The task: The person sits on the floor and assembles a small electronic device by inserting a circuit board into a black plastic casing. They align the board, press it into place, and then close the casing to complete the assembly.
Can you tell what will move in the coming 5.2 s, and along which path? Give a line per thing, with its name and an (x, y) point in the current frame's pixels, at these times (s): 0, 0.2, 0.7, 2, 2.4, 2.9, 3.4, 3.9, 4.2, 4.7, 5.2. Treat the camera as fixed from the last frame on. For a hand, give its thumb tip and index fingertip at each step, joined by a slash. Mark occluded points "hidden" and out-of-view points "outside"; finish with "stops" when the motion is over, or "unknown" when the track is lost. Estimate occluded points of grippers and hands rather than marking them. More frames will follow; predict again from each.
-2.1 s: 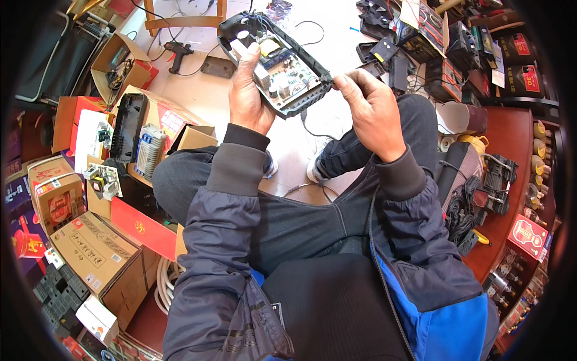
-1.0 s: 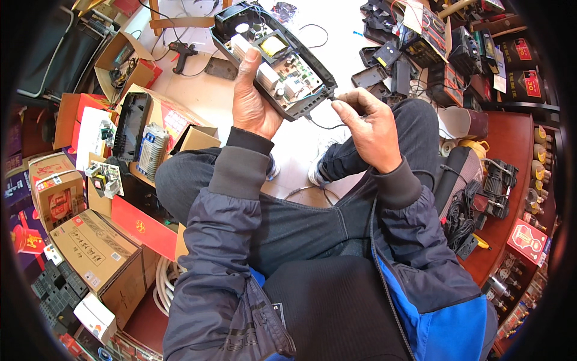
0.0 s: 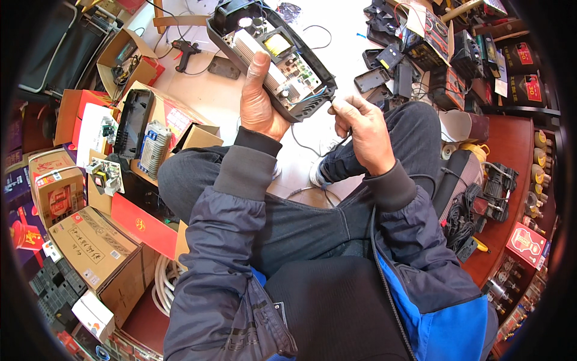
black plastic casing base: (271, 60) (271, 58) (277, 56) (278, 58) (280, 58) (282, 61) (315, 88) (328, 108) (333, 110) stops
circuit board with fan and cables: (278, 61) (276, 61) (281, 62) (282, 64) (283, 62) (284, 66) (318, 95) (326, 113) (332, 116) stops
left hand: (260, 54)/(279, 42) (252, 55)/(278, 43) (251, 61)/(283, 44) (251, 59)/(286, 46) (253, 56)/(288, 43) (249, 73)/(293, 51) (282, 91)/(336, 82) (305, 107)/(335, 105) (318, 118)/(337, 108) (326, 127)/(337, 109) (322, 119)/(338, 111)
right hand: (336, 102)/(330, 113) (337, 103)/(333, 114) (340, 103)/(332, 114) (337, 110)/(329, 122) (348, 112)/(336, 114) (340, 123)/(331, 132) (384, 60)/(362, 68) (387, 35)/(368, 34) (386, 45)/(368, 44) (381, 46)/(365, 50) (376, 46)/(361, 49)

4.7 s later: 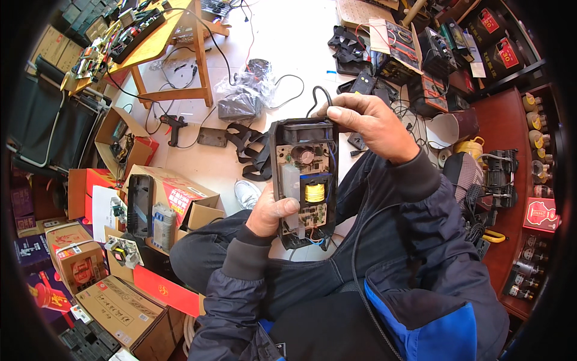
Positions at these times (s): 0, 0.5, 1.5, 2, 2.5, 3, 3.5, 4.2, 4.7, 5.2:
black plastic casing base: (305, 182) (305, 183) (299, 179) (293, 175) (300, 177) (299, 178) (296, 176) (297, 177) (298, 176) (308, 176)
circuit board with fan and cables: (307, 188) (306, 188) (301, 184) (295, 180) (300, 183) (299, 182) (296, 181) (299, 182) (300, 180) (308, 180)
left hand: (294, 204)/(310, 173) (289, 198)/(311, 175) (272, 180)/(312, 168) (259, 170)/(302, 157) (260, 171)/(310, 160) (259, 171)/(312, 161) (253, 170)/(309, 161) (269, 178)/(303, 162) (270, 178)/(302, 162) (294, 182)/(299, 155)
right hand: (330, 109)/(319, 114) (327, 107)/(317, 112) (329, 105)/(316, 108) (327, 186)/(328, 148) (325, 149)/(322, 132) (320, 142)/(317, 132) (336, 161)/(336, 137) (322, 196)/(317, 154) (323, 194)/(319, 153) (329, 193)/(326, 154)

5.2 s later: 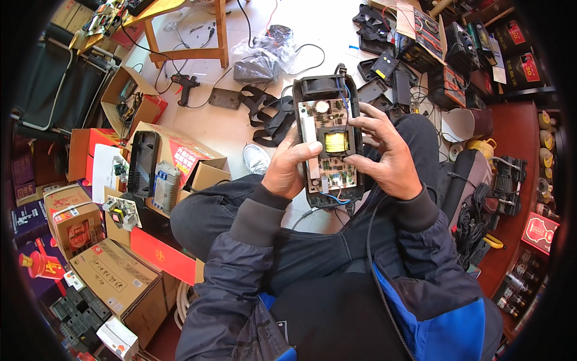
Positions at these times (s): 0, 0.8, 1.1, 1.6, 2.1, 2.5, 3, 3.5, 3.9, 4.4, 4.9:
black plastic casing base: (329, 141) (329, 141) (325, 138) (302, 122) (297, 117) (295, 117) (295, 116) (301, 116) (306, 114) (303, 114) (293, 115)
circuit board with fan and cables: (329, 145) (330, 145) (324, 141) (305, 124) (299, 120) (298, 120) (300, 120) (303, 121) (310, 118) (308, 116) (299, 117)
left hand: (315, 144)/(321, 119) (321, 140)/(327, 119) (307, 128)/(320, 117) (280, 115)/(296, 100) (273, 113)/(289, 97) (272, 112)/(286, 97) (276, 114)/(290, 99) (287, 116)/(294, 102) (295, 111)/(303, 98) (292, 108)/(302, 91) (281, 105)/(294, 80)
right hand: (350, 162)/(352, 120) (351, 159)/(353, 120) (349, 150)/(354, 110) (350, 188)/(349, 168) (349, 179)/(345, 180) (348, 172)/(343, 178) (350, 170)/(345, 174) (352, 167)/(350, 175) (362, 163)/(361, 161) (365, 153)/(358, 130) (360, 158)/(349, 131)

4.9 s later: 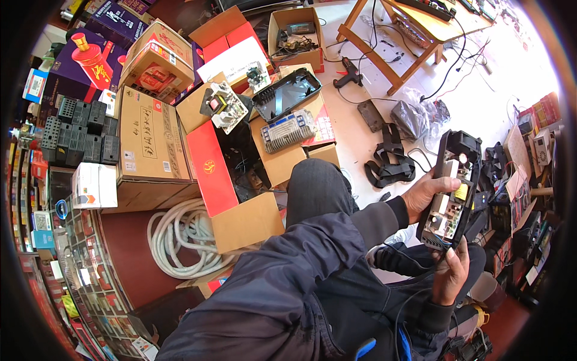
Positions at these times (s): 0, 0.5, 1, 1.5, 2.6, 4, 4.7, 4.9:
black plastic casing base: (450, 190) (449, 182) (442, 174) (442, 189) (433, 179) (446, 181) (449, 194) (448, 196)
circuit board with fan and cables: (452, 195) (450, 189) (443, 180) (445, 196) (431, 184) (446, 184) (449, 199) (448, 200)
black plastic casing cover: (287, 94) (287, 94) (287, 94) (287, 94) hidden (498, 244) (498, 219) (488, 212)
left hand: (457, 181)/(463, 170) (455, 167)/(462, 170) (448, 161)/(454, 160) (453, 170)/(457, 171) (433, 163)/(442, 167) (445, 159)/(457, 167) (449, 183)/(460, 186) (450, 188)/(458, 187)
right hand: (453, 250)/(454, 228) (455, 245)/(455, 220) (510, 226)/(507, 195) (328, 69)/(297, 28) unknown

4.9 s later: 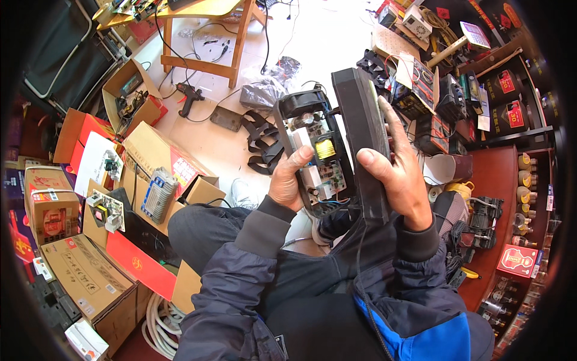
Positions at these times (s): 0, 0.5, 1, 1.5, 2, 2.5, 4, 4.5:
black plastic casing base: (316, 153) (320, 159) (315, 177) (319, 180) (315, 177) (313, 175) (312, 158) (310, 156)
circuit board with fan and cables: (318, 156) (320, 161) (317, 178) (322, 180) (318, 179) (315, 177) hidden hidden
black plastic casing cover: (363, 143) (409, 123) (387, 115) (390, 116) (389, 117) (388, 114) (337, 160) (337, 170)
left hand: (308, 147)/(325, 134) (304, 149)/(325, 138) (298, 158)/(328, 157) (301, 155)/(334, 158) (285, 146)/(328, 153) (288, 141)/(320, 145) (323, 141)/(316, 127) (335, 153)/(294, 117)
right hand: (362, 150)/(381, 106) (447, 110)/(391, 100) (420, 108)/(370, 93) (426, 119)/(370, 96) (423, 120)/(372, 95) (422, 118)/(371, 92) (331, 158)/(334, 135) (332, 153)/(314, 152)

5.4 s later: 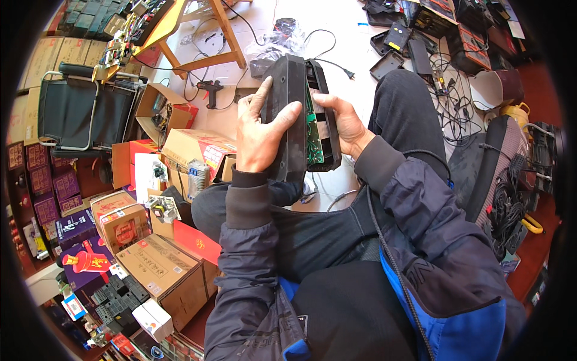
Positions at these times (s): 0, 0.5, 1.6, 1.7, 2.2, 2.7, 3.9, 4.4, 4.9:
black plastic casing base: (282, 117) (289, 126) (177, 176) (188, 179) (183, 182) stops
circuit board with fan and cables: (313, 134) (318, 139) (330, 104) (331, 106) (329, 104) (335, 119) (343, 126) (343, 128) (345, 132)
black plastic casing cover: (327, 117) (332, 131) (330, 123) (333, 124) (328, 112) (330, 119) stops
left hand: (297, 109)/(269, 83) (303, 122)/(280, 85) (165, 179)/(170, 176) (175, 181)/(179, 181) (156, 174)/(159, 167) (283, 90)/(332, 91) (323, 115)/(345, 97) (321, 116)/(345, 97) (325, 129)/(346, 103)
right hand: (317, 93)/(295, 102) (324, 83)/(297, 95) (351, 66)/(314, 76) (353, 66)/(320, 74) (353, 68)/(326, 74) (359, 68)/(323, 78) (351, 87)/(343, 57) (353, 83)/(345, 59) (348, 73)/(342, 49)

